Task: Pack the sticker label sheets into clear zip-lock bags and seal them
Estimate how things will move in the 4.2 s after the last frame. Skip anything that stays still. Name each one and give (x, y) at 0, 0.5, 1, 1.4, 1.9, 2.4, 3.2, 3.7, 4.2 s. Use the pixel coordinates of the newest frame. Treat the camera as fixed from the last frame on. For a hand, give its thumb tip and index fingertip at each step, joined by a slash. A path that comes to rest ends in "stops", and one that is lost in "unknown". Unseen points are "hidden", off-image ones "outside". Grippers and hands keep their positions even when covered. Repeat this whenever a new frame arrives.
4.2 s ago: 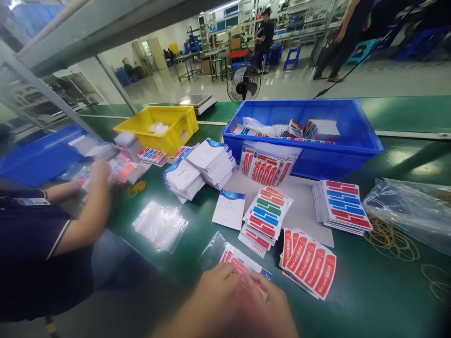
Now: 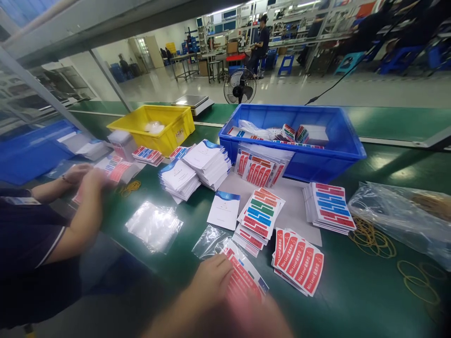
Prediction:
red sticker sheet set with booklet: (242, 280) (241, 279) (236, 277) (231, 271) (233, 281) (241, 274) hidden hidden (264, 202)
clear zip-lock bag: (211, 246) (211, 246) (208, 256) (222, 262) (233, 278) (241, 271) hidden hidden (265, 200)
left hand: (229, 269)/(229, 277) (225, 269)/(225, 276) (234, 283)/(232, 293) (236, 288)/(234, 296) (244, 263)/(247, 244) (241, 244)/(236, 245) (247, 267)/(245, 265) (248, 266)/(243, 266) (214, 205)/(217, 202)

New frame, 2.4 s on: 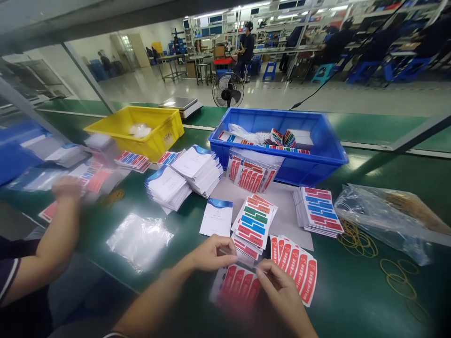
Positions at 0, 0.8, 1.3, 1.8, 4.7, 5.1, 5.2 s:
red sticker sheet set with booklet: (237, 288) hidden hidden (258, 209) (246, 190) stops
clear zip-lock bag: (237, 284) hidden hidden (259, 206) (247, 186) stops
left hand: (237, 259)/(232, 259) (245, 285)/(242, 282) (247, 287)/(241, 284) (208, 217)/(211, 213) outside (191, 267)/(190, 310) (174, 254)/(181, 296)

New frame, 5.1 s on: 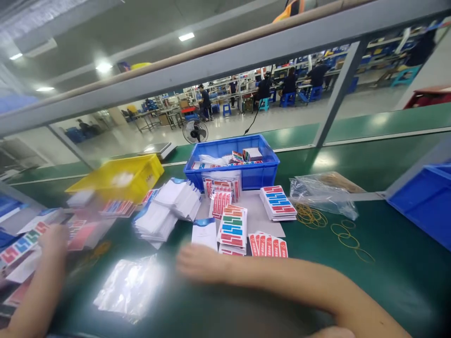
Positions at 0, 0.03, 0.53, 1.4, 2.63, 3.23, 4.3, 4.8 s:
red sticker sheet set with booklet: (221, 203) (221, 203) (220, 196) (221, 190) stops
clear zip-lock bag: (221, 200) (221, 200) (221, 193) (221, 188) stops
white and blue booklet: (204, 234) (204, 234) (204, 234) (202, 237) (196, 244) (198, 243) hidden hidden
left hand: (179, 276)/(185, 322) (163, 268)/(175, 308) (68, 226)/(73, 222) (170, 240)/(176, 234) (177, 235)/(193, 223) (182, 232)/(200, 225) unknown
right hand: (183, 271)/(186, 270) (187, 257)/(188, 256) (211, 210)/(208, 202) (194, 261)/(185, 250) (237, 213)/(237, 212) (238, 209)/(240, 211) unknown

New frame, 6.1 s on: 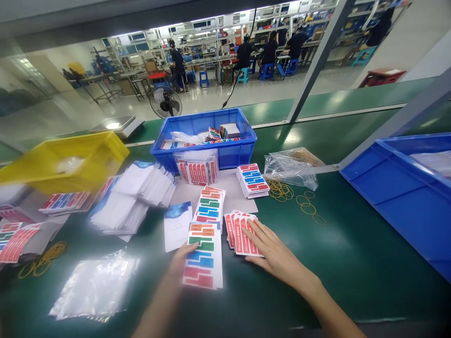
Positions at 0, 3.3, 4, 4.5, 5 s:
white and blue booklet: (218, 261) hidden (236, 271) (224, 273) (228, 269)
multicolor sticker sheet: (201, 254) hidden (206, 260) (202, 272) (206, 267)
red sticker sheet: (248, 236) hidden (211, 283) (209, 296) (214, 292)
clear zip-lock bag: (97, 285) (121, 278) (114, 283) (196, 265) (197, 264)
left hand: (199, 244)/(202, 239) (134, 310)/(136, 314) (144, 294)/(148, 302) (212, 299)/(201, 309) (213, 294)/(210, 303)

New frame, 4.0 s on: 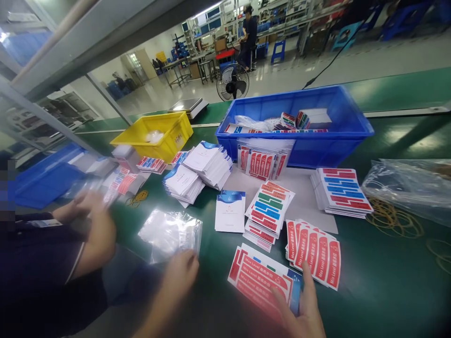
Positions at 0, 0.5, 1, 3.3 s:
white and blue booklet: (295, 291) (279, 284) (284, 282) hidden
multicolor sticker sheet: (257, 259) (252, 269) (256, 266) hidden
red sticker sheet: (261, 284) (258, 297) (263, 295) (302, 304)
clear zip-lock bag: (176, 237) (245, 258) (247, 257) hidden
left hand: (196, 257)/(198, 265) (261, 301)/(249, 304) (263, 298)/(258, 304) (190, 256)/(187, 265)
right hand: (279, 283)/(295, 263) (264, 293)/(256, 302) (268, 292)/(263, 303) (304, 314)/(297, 291)

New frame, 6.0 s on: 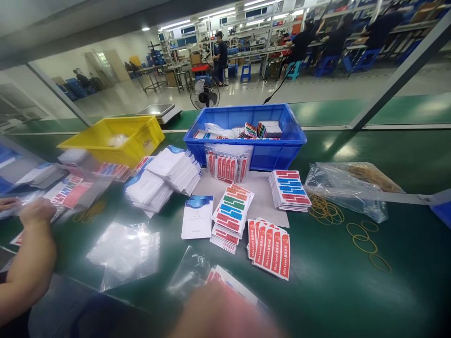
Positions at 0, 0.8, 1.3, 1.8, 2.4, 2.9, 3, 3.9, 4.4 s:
red sticker sheet: (236, 300) (229, 294) (202, 296) (222, 272) (231, 280) (230, 291) (228, 291) (227, 285) (218, 250)
clear zip-lock bag: (190, 275) (212, 279) (202, 293) (223, 268) (231, 277) (230, 288) (228, 288) (227, 282) (219, 247)
left hand: (225, 303)/(227, 310) (219, 309)/(228, 315) (230, 313)/(238, 325) (220, 240)/(218, 246) (223, 253)/(221, 259) (229, 263)/(229, 265) (227, 262)/(228, 266) (219, 258)/(218, 261) (198, 227)/(202, 231)

